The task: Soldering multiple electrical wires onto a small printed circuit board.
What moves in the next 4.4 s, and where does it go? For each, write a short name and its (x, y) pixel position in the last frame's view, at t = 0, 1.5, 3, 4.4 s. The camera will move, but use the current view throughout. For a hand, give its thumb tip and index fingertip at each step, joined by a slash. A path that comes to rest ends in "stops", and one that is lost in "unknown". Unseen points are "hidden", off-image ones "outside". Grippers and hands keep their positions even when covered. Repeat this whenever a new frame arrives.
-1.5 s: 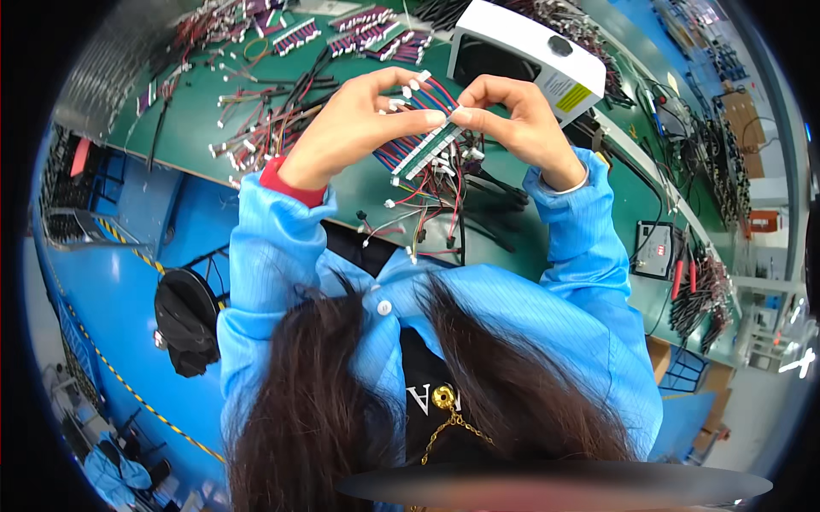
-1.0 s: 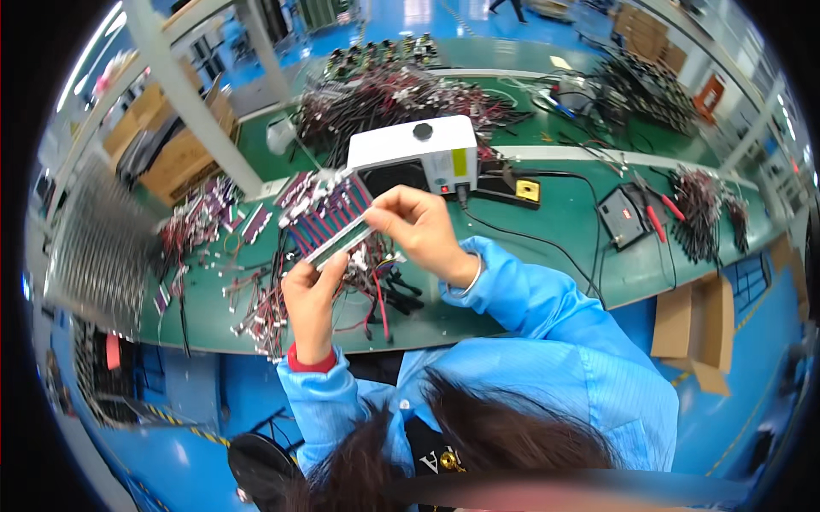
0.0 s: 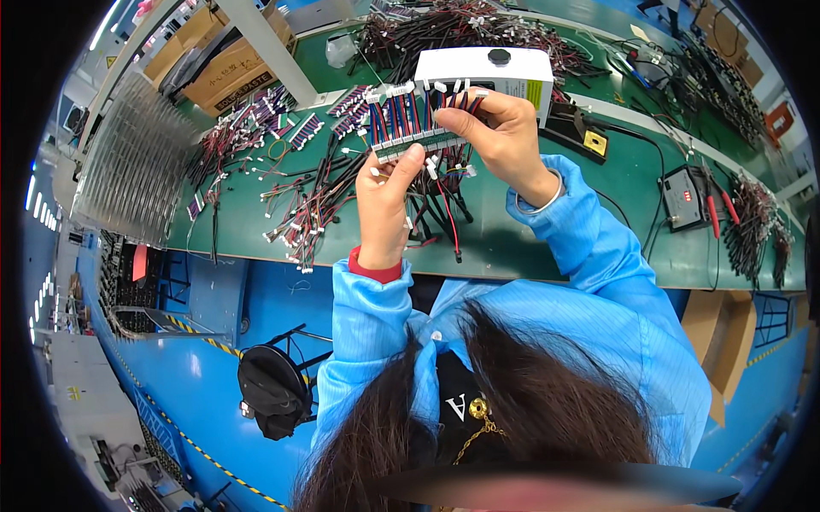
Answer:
green circuit board with long wire harnesses: (420, 143) (383, 143) (387, 146) (426, 134)
left hand: (417, 152)/(411, 133) (367, 154)/(377, 142) (375, 155)/(381, 150) (431, 187)/(430, 174)
right hand: (437, 120)/(435, 112) (417, 198)/(419, 175) (415, 181)/(404, 161) (434, 123)/(436, 126)

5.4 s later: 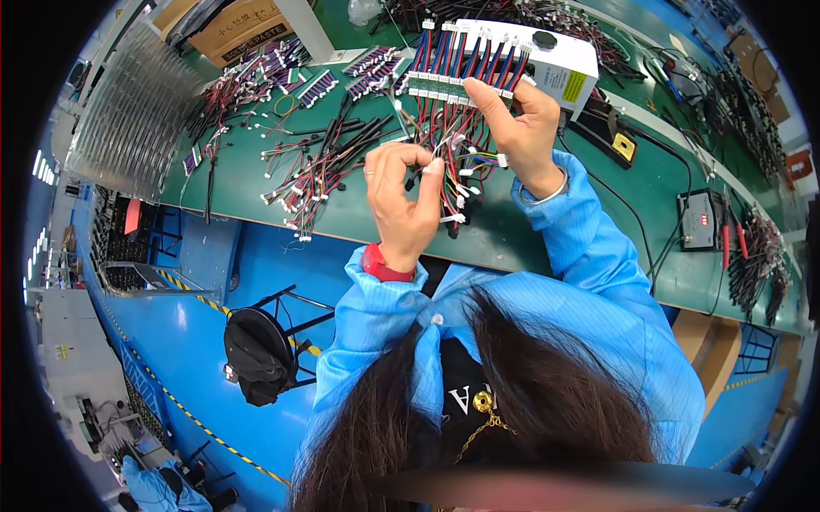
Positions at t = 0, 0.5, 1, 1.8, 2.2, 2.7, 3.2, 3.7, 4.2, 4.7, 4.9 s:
green circuit board with long wire harnesses: (456, 90) (452, 97) (452, 108) (322, 213) (348, 205) (352, 182) (356, 171) (389, 155) (496, 155) (440, 187) (439, 195)
left hand: (437, 161)/(425, 162) (451, 167)/(448, 157) (428, 149)/(423, 127) (292, 209)/(315, 206) (296, 209)/(312, 186) (288, 155)/(306, 157) (304, 134)/(323, 138) (339, 114)/(359, 121) (441, 142)/(464, 140) (408, 187)/(417, 182) (389, 195)/(383, 177)
right hand: (470, 86)/(470, 80) (466, 95)/(467, 86) (465, 113)/(473, 100) (367, 253)/(348, 216) (381, 191)/(329, 78) (366, 208)/(330, 160) (387, 215)/(367, 197) (376, 206)/(402, 108) (538, 174)/(540, 152) (467, 196)/(459, 179) (468, 201)/(461, 184)

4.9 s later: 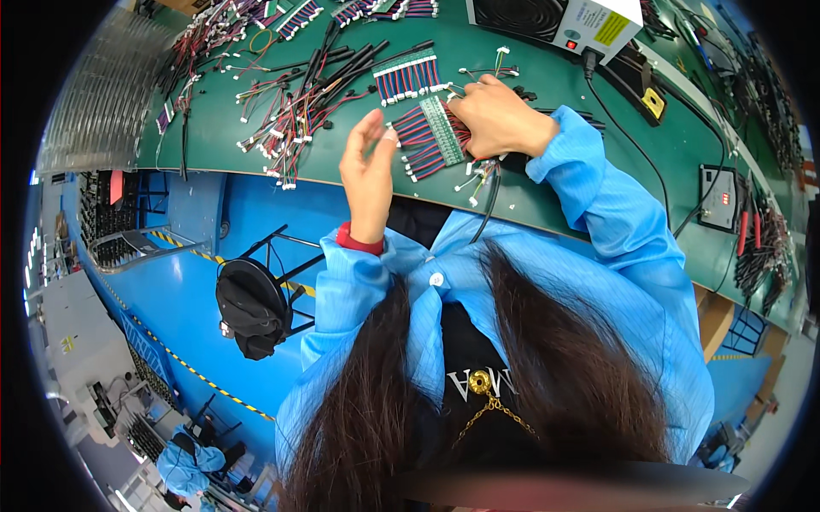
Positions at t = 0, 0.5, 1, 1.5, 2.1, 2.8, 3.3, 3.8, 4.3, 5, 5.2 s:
green circuit board with long wire harnesses: (442, 131) (492, 113) (466, 108) (456, 120) (456, 124) (451, 122) (421, 115) (447, 119) (448, 120) (458, 125) (460, 119)
green circuit board with short red-blue wires: (407, 77) (379, 56) stops
left hand: (383, 132)/(377, 111) (389, 85)/(398, 64) (477, 103)/(448, 94) (469, 115)/(442, 101) (464, 119)/(448, 87) (455, 119)/(442, 94) (437, 109)/(420, 89) (452, 112)/(434, 87) (454, 111)/(431, 86) (457, 109)/(461, 97) (466, 122)/(463, 98)
right hand: (476, 138)/(469, 119) (516, 124)/(508, 105) (485, 129)/(477, 100) (487, 137)/(494, 104) (480, 143)/(486, 99) (476, 139)/(489, 106) (439, 125)/(430, 100) (462, 88)/(446, 88) (456, 92)/(459, 95) (490, 103)/(485, 103) (494, 144)/(490, 129)

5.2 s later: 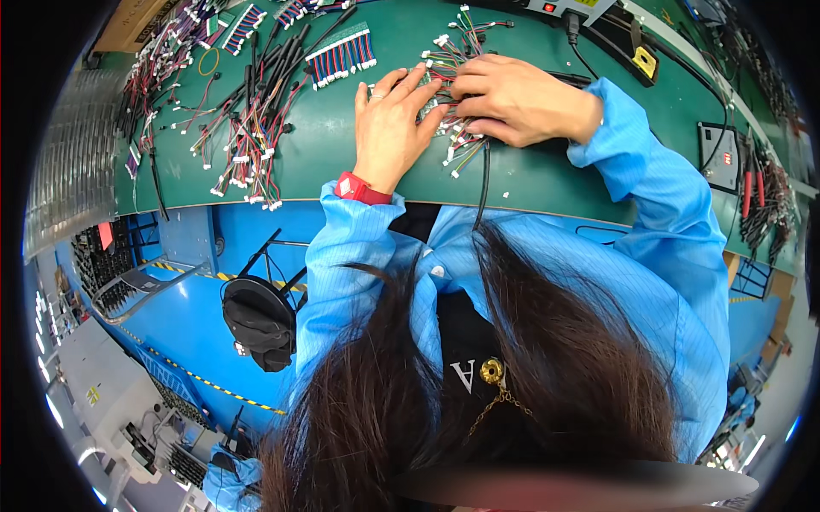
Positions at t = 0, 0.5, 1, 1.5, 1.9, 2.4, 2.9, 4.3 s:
green circuit board with long wire harnesses: (436, 108) (446, 105) (426, 103) (425, 104) (427, 105) (427, 107) (426, 106) (415, 108)
left hand: (442, 108)/(435, 83) (456, 111)/(449, 85) (437, 108)/(427, 84) (438, 108)/(420, 79) (440, 109)/(417, 78) (438, 110)/(415, 78) (438, 109)/(414, 77) (425, 109)/(398, 78)
right hand: (477, 130)/(470, 114) (484, 109)/(474, 89) (462, 92)/(473, 82) (456, 90)/(442, 75) (463, 90)/(470, 80) (447, 92)/(438, 78) (459, 87)/(456, 70) (522, 182)/(523, 163)

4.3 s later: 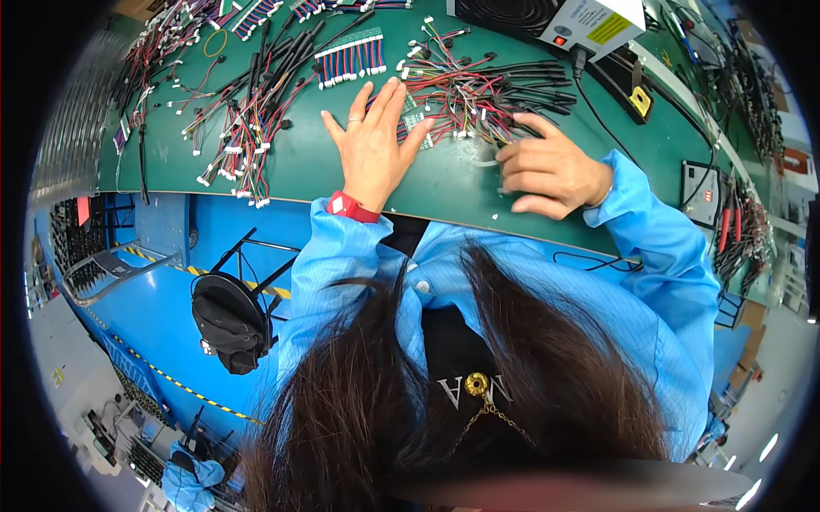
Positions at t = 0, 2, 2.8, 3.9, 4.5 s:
green circuit board with long wire harnesses: (416, 120) (433, 100) (416, 114) (402, 111) (402, 111)
left hand: (426, 123)/(405, 88) (433, 100)/(420, 100) (409, 113)/(397, 119) outside unknown

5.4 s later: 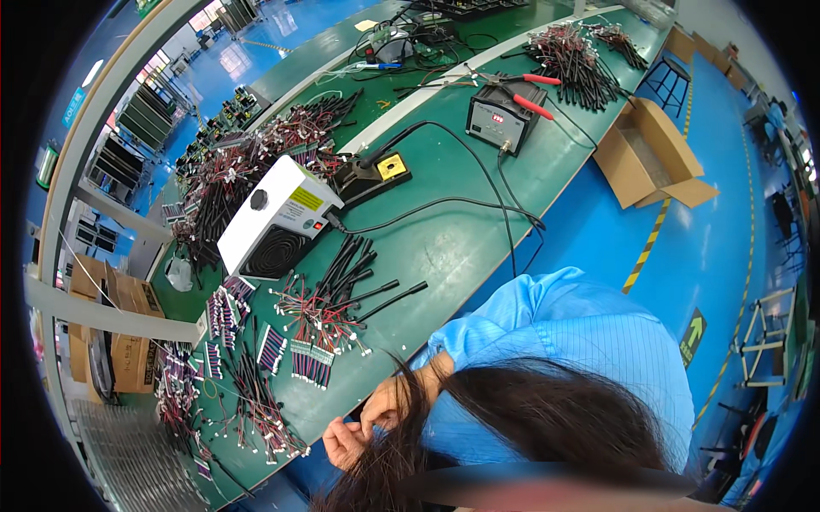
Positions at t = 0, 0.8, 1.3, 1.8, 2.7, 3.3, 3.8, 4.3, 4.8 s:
thin solder wire: (346, 417) (351, 431) (354, 441) (364, 412) (306, 411) (307, 395) (288, 369) (287, 352) (291, 348)
black soldering iron: (382, 150) (382, 150) (382, 150) (382, 150) (383, 148) (405, 135) (414, 146) (306, 275) (316, 294)
left hand: (338, 425)/(341, 420) (399, 433)/(391, 431) (385, 417)/(374, 413) (376, 400)/(368, 400) (306, 424)/(303, 423) (310, 403)/(304, 402) (297, 376)/(294, 378) (293, 355)/(292, 358) (299, 353)/(298, 356)
right hand: (381, 432)/(367, 428) (414, 432)/(405, 433) (377, 409)/(375, 405) (372, 393)/(369, 388) (368, 149)/(374, 151) (393, 141)/(392, 133) (401, 153)/(402, 143) (297, 305)/(286, 285) (298, 313)/(298, 303)

